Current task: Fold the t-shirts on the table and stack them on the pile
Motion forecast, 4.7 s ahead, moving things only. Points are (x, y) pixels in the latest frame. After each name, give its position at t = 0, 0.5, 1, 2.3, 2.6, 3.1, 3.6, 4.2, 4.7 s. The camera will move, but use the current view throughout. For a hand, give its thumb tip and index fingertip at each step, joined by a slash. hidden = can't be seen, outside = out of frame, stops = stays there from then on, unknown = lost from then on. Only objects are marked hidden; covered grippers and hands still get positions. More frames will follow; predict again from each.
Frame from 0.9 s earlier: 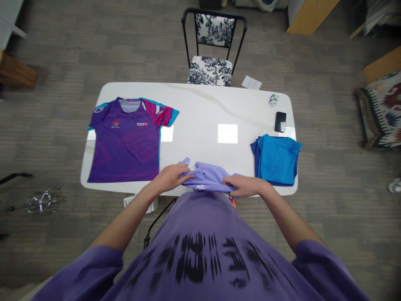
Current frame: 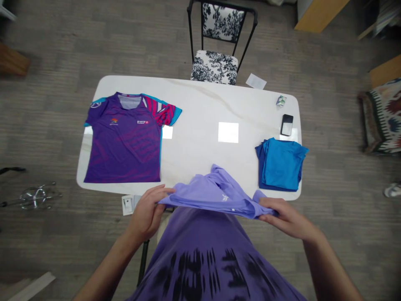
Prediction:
lavender t-shirt with colorful print: (213, 196) (213, 152) (215, 144) (212, 150) (212, 150) (212, 150) (211, 152) (211, 152) (216, 152)
left hand: (165, 203)/(173, 195) (195, 111)/(190, 105) (196, 134)/(190, 123) (184, 128)/(175, 120) (194, 147)/(191, 136) (202, 181)/(199, 163) (166, 134)/(162, 130) (167, 130)/(164, 129) (194, 114)/(189, 114)
right hand: (259, 215)/(255, 215) (233, 114)/(237, 110) (240, 125)/(243, 123) (237, 124)/(245, 120) (229, 145)/(236, 136) (228, 172)/(233, 163) (203, 181)/(203, 183) (181, 187)/(181, 187) (206, 190)/(205, 190)

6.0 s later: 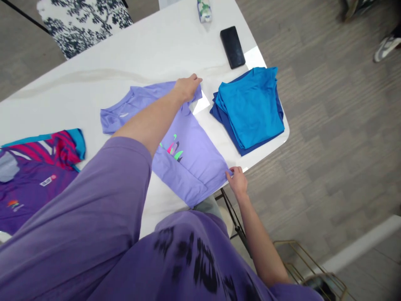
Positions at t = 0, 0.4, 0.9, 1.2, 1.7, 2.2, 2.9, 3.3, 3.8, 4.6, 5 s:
lavender t-shirt with colorful print: (179, 146) (173, 144) (155, 151) (151, 152) (162, 164) (164, 171) (140, 201) (122, 198) (135, 134) (129, 169) (212, 254)
left hand: (192, 93)/(198, 82) (171, 81)/(168, 76) (120, 129)/(115, 123) (165, 159)/(160, 145) (177, 209)/(179, 204) (189, 227)/(190, 218) (160, 250)/(165, 238) (147, 249)/(153, 242) (92, 126)/(79, 124) (112, 185)/(112, 183) (185, 237)/(183, 224)
right hand: (228, 172)/(231, 171) (224, 182)/(225, 182) (197, 202)/(195, 198) (196, 196)/(193, 187) (213, 195)/(207, 192) (220, 202)/(215, 200) (208, 223)/(196, 219) (192, 217)/(186, 216) (124, 99)/(125, 89) (154, 164)/(152, 150) (253, 203)/(250, 187)

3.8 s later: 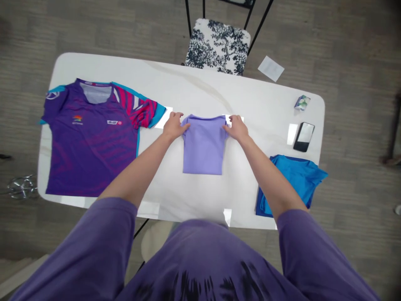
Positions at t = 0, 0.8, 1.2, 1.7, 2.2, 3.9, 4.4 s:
lavender t-shirt with colorful print: (204, 145) (203, 170) (240, 235) (290, 191) stops
dark purple jersey with pink striped sleeve: (93, 140) (93, 140) (93, 140) (93, 140) (93, 140) (96, 143) (100, 156)
left hand: (190, 126)/(183, 118) (185, 184)/(181, 180) (236, 282)/(231, 265) (310, 195)/(310, 177) (306, 215)/(312, 195) (118, 122)/(115, 122) (115, 203)/(115, 203)
right hand: (224, 127)/(228, 121) (220, 191)/(222, 178) (287, 290)/(284, 272) (344, 202)/(354, 193) (322, 204)/(325, 192) (163, 289)/(166, 294) (119, 162)/(119, 172)

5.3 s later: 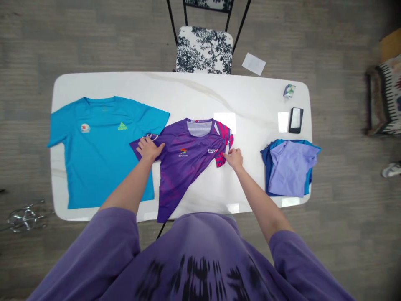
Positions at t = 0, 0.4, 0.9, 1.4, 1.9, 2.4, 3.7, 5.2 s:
dark purple jersey with pink striped sleeve: (187, 162) (198, 144) (200, 148) (201, 169) (195, 207) (200, 184) (209, 134) (210, 138)
left hand: (165, 144)/(150, 138) (162, 126)/(153, 124) (183, 189)/(179, 189) (174, 182)/(179, 176) (159, 209)/(161, 203) (183, 191)/(180, 180) (200, 123)/(193, 108) (186, 128)/(175, 114)
right hand: (225, 154)/(230, 153) (249, 123)/(253, 120) (217, 152)/(217, 153) (216, 156)/(202, 159) (224, 201)/(223, 191) unknown

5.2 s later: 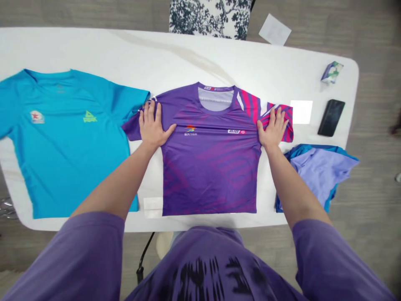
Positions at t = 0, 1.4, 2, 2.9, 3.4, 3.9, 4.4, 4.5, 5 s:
dark purple jersey with pink striped sleeve: (211, 150) (206, 171) (215, 184) (249, 176) (256, 177) (267, 179) (229, 169) (225, 170) (225, 185)
left hand: (176, 125)/(159, 104) (125, 142)/(123, 141) (159, 102)/(150, 94) (271, 139)/(272, 133) (297, 142)/(303, 143) (302, 115)/(292, 107) (224, 161)/(225, 154) (230, 184)/(232, 177) (213, 234)/(215, 227)
right hand: (260, 121)/(275, 107) (159, 229)/(163, 225) (191, 250)/(189, 246) (252, 221)/(249, 216) (275, 218)/(274, 217) (273, 238)/(270, 237) (232, 230)/(231, 222) (236, 228)/(235, 219) (252, 238)/(246, 231)

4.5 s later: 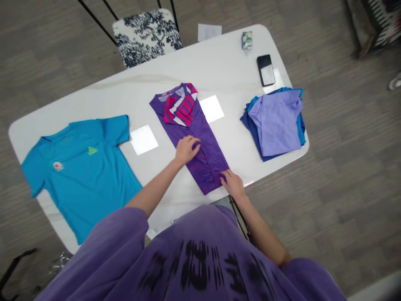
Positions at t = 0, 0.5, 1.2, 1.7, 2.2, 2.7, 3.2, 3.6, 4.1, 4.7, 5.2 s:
dark purple jersey with pink striped sleeve: (191, 138) (195, 145) (201, 159) (192, 155) (192, 140) (194, 146) (235, 169) (300, 139) (284, 120) stops
left hand: (198, 145)/(199, 141) (205, 189)/(206, 185) (209, 220)/(212, 217) (171, 197)/(173, 191) (168, 123)/(157, 122) (171, 135)/(169, 135) (226, 193)/(220, 188) (312, 117)/(302, 115) (270, 150)/(269, 137) (159, 201)/(156, 200) (127, 206)/(127, 205)
right hand: (222, 178)/(221, 174) (237, 180)/(232, 179) (245, 204)/(241, 202) (226, 167)/(223, 165) (194, 113)/(201, 106) (202, 125)/(203, 121) (278, 176)/(274, 169) (370, 98)/(362, 93) (296, 122)/(295, 109) (276, 163)/(273, 157) (152, 175)/(154, 173)

